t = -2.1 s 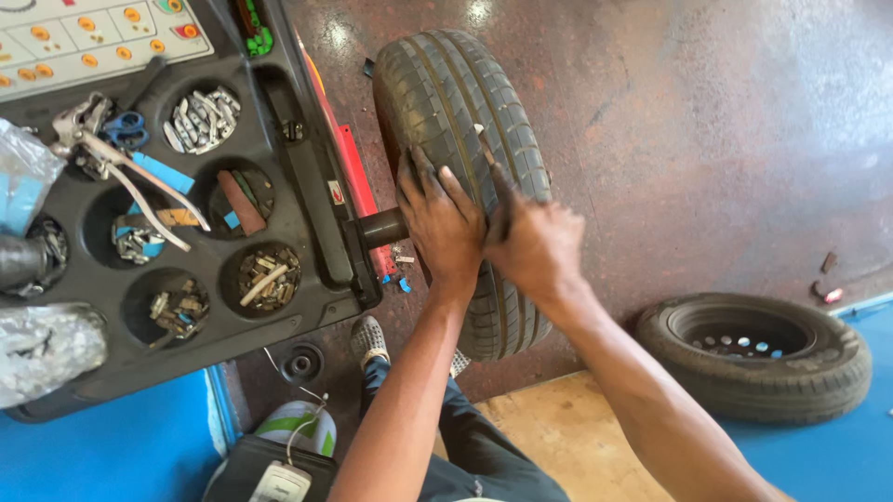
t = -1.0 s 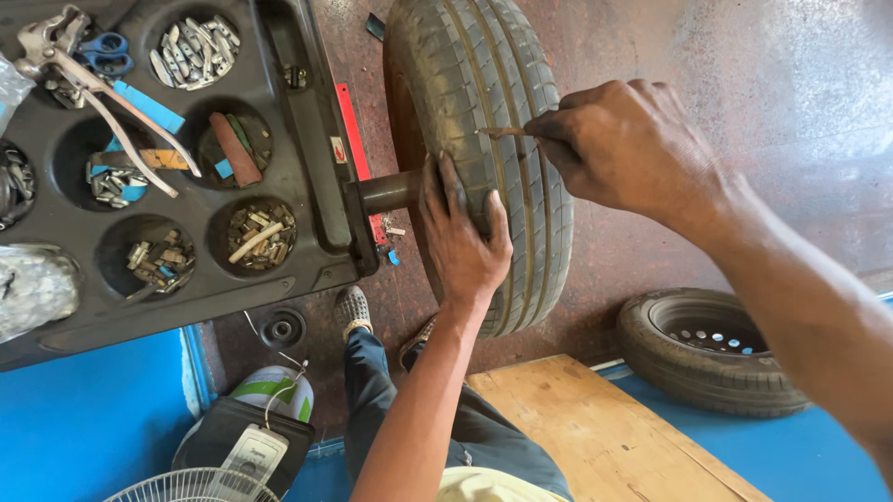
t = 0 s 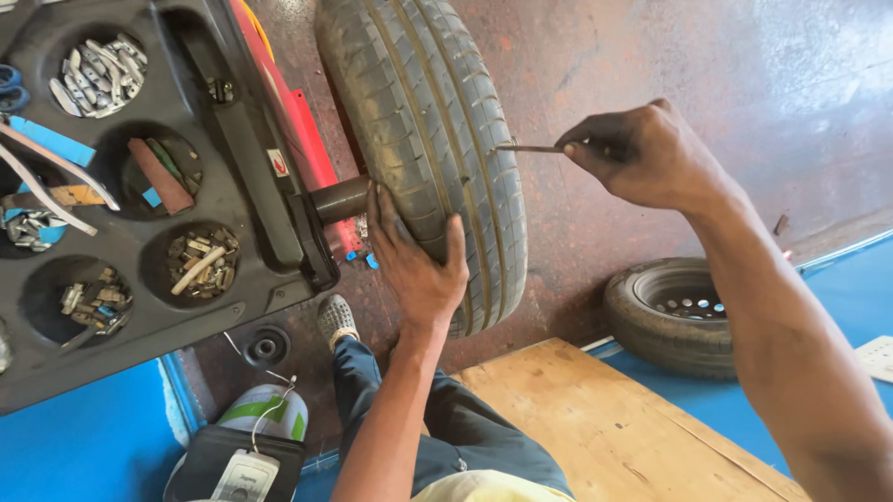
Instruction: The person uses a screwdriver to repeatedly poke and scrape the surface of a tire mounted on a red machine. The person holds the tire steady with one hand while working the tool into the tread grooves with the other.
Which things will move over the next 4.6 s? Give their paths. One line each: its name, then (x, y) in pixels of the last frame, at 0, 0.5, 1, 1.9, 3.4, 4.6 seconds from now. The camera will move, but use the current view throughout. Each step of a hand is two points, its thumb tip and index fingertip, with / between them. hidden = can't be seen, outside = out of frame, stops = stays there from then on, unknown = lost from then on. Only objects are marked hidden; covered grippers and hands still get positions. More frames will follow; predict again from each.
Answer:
black car tire: (433, 153) (438, 155) (428, 150) (479, 152) (416, 151) (468, 191)
screwdriver: (558, 149) (534, 144) (552, 151) (545, 126) (466, 74) (500, 107)
left hand: (457, 217)/(380, 186) (449, 210)/(391, 192) (446, 217)/(383, 199) (458, 186)/(398, 177) (444, 196)/(391, 199) (462, 214)/(410, 222)
right hand: (572, 152)/(569, 145) (577, 137)/(587, 136) (574, 148)/(562, 145) (584, 114)/(579, 115) (506, 38)/(464, 75) (522, 91)/(486, 111)

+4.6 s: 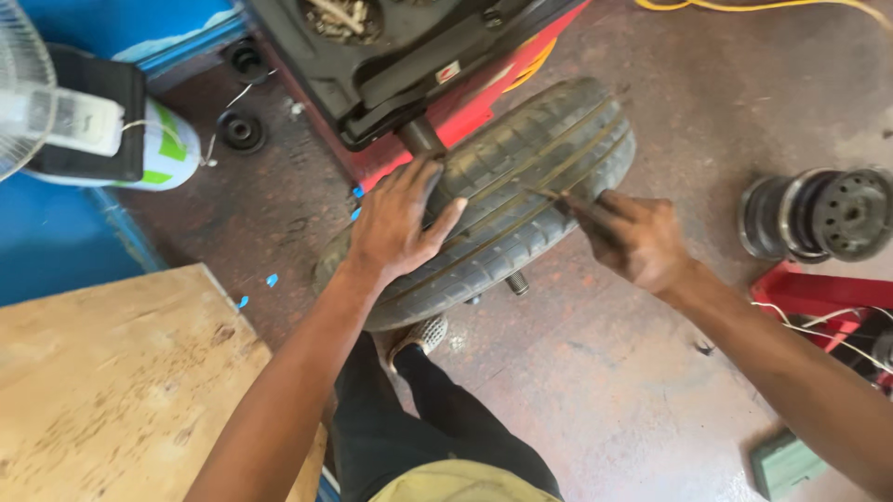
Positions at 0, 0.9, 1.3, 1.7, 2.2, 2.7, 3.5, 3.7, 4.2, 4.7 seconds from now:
black car tire: (481, 205) (467, 200) (450, 197) (456, 195) (457, 198) (445, 193) (447, 192) (446, 194) stops
screwdriver: (565, 201) (552, 197) (522, 172) (544, 184) (540, 202) (509, 184) (534, 193) (526, 202) (522, 184) (537, 197)
left hand: (460, 203)/(433, 163) (463, 194)/(433, 151) (468, 189)/(437, 147) (466, 185)/(435, 144) (453, 166)/(436, 143) (458, 164)/(438, 142) (445, 139)/(444, 137) (446, 137)/(447, 140) (450, 135)/(444, 142) (454, 134)/(450, 145)
right hand: (584, 218)/(560, 186) (587, 225)/(557, 191) (558, 170)/(551, 175) (569, 196)/(547, 180) (561, 226)/(547, 202) (545, 192)/(551, 196) (559, 221)/(542, 193) (562, 235)/(536, 205) (551, 192)/(512, 183) (574, 220)/(550, 202)

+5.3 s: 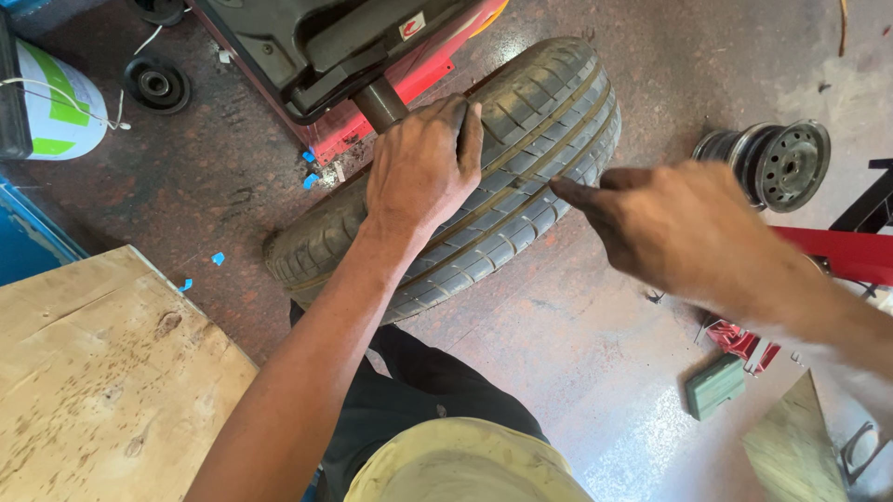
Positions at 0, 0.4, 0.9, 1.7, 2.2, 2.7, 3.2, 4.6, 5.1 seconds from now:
black car tire: (453, 181) (449, 179) (439, 177) (457, 176) (444, 184) (446, 176) (446, 181) (436, 194) (457, 194)
screwdriver: (558, 185) (554, 184) (533, 167) (543, 201) (539, 206) (505, 209) (549, 199) (533, 201) (528, 228)
left hand: (474, 107)/(466, 119) (477, 107)/(464, 125) (477, 93)/(463, 118) (464, 88)/(449, 119) (443, 150)/(435, 124) (436, 150)/(430, 134) (437, 128)/(434, 117) (437, 113)/(428, 116) (398, 136)/(400, 145)
right hand: (606, 200)/(556, 174) (599, 205)/(545, 171) (597, 176)/(600, 181) (573, 235)/(544, 196) (542, 225)/(494, 187) (561, 239)/(544, 212) (572, 236)/(547, 200) (524, 192)/(502, 164) (536, 241)/(526, 215)

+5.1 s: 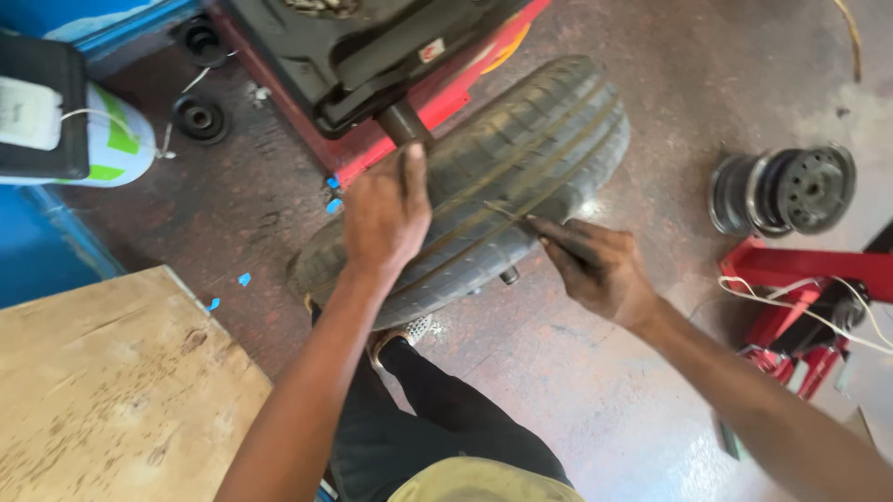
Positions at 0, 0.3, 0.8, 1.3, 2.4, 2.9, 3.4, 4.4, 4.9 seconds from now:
black car tire: (469, 195) (471, 183) (482, 181) (484, 182) (477, 158) (463, 184) (452, 185) (485, 166) (492, 166)
screwdriver: (537, 226) (555, 202) (560, 223) (595, 174) (558, 187) (562, 185) (524, 162) (573, 212) (554, 244)
left hand: (413, 142)/(416, 153) (414, 153)/(402, 143) (407, 157)/(403, 166) (471, 139)/(440, 125) (436, 149)/(422, 131) (429, 145)/(423, 133) (434, 148)/(426, 134) (463, 129)/(440, 118) (463, 124)/(439, 112)
right hand: (546, 238)/(535, 213) (564, 221)/(555, 202) (564, 235)/(555, 222) (603, 185)/(592, 173) (596, 223)/(569, 177) (566, 212)/(559, 171) (560, 174)/(548, 174) (588, 236)/(579, 213) (566, 257)/(560, 245)

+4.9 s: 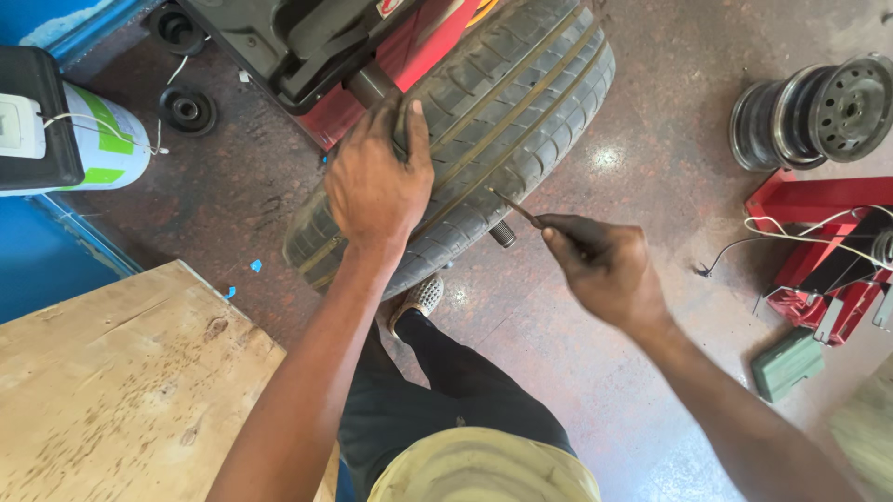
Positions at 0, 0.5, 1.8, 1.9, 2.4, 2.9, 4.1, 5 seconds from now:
black car tire: (456, 146) (460, 159) (446, 157) (444, 160) (442, 153) (434, 146) (451, 145) (439, 152)
screwdriver: (539, 223) (538, 230) (546, 138) (544, 138) (520, 141) (513, 160) (544, 114) (593, 95)
left hand: (416, 104)/(394, 92) (415, 109)/(400, 112) (411, 120)/(394, 107) (411, 120)/(392, 108) (405, 124)/(389, 109) (390, 130)/(378, 114) (436, 121)/(399, 96) (460, 112)/(426, 89)
right hand: (551, 237)/(545, 224) (538, 240)/(532, 221) (576, 161)/(545, 134) (580, 159)/(539, 133) (566, 148)/(563, 146) (554, 193)/(516, 159) (576, 123)/(572, 121) (602, 89)/(603, 104)

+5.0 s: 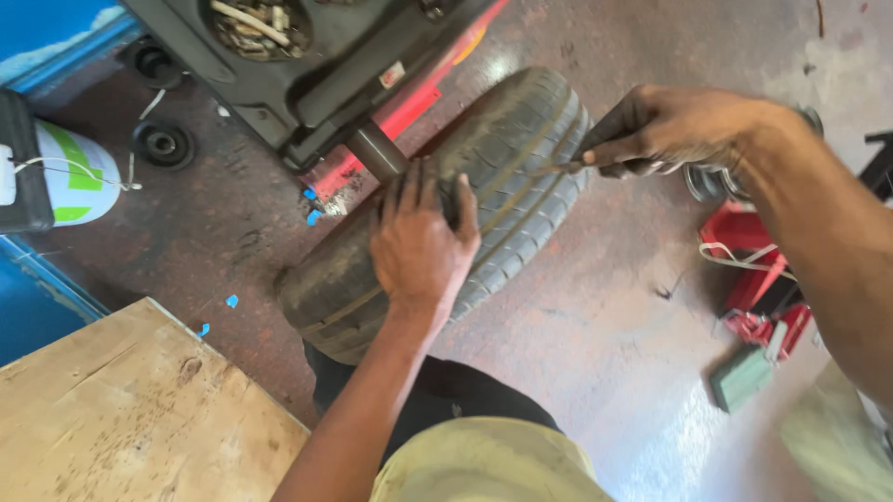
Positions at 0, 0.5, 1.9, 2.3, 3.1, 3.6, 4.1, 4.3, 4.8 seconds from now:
black car tire: (440, 216) (456, 212) (431, 218) (418, 215) (435, 204) (441, 202) (431, 199) (427, 203) (446, 203)
screwdriver: (575, 166) (557, 188) hidden (545, 186) (514, 219) (513, 211) (517, 192) (501, 193) (562, 211)
left hand: (460, 182)/(426, 159) (439, 189)/(417, 167) (411, 189)/(393, 172) (391, 191)/(380, 166) (380, 199)/(374, 180) (379, 198)/(374, 180) (387, 178)/(376, 174) (391, 183)/(376, 176) (392, 185)/(382, 178)
right hand: (584, 163)/(584, 172) (566, 194)/(558, 201) (483, 233)/(505, 235) (531, 183)/(540, 190) (534, 227)/(527, 217) (521, 221)/(510, 209) (529, 219)/(530, 216) (528, 215)/(526, 208) (566, 224)/(560, 213)

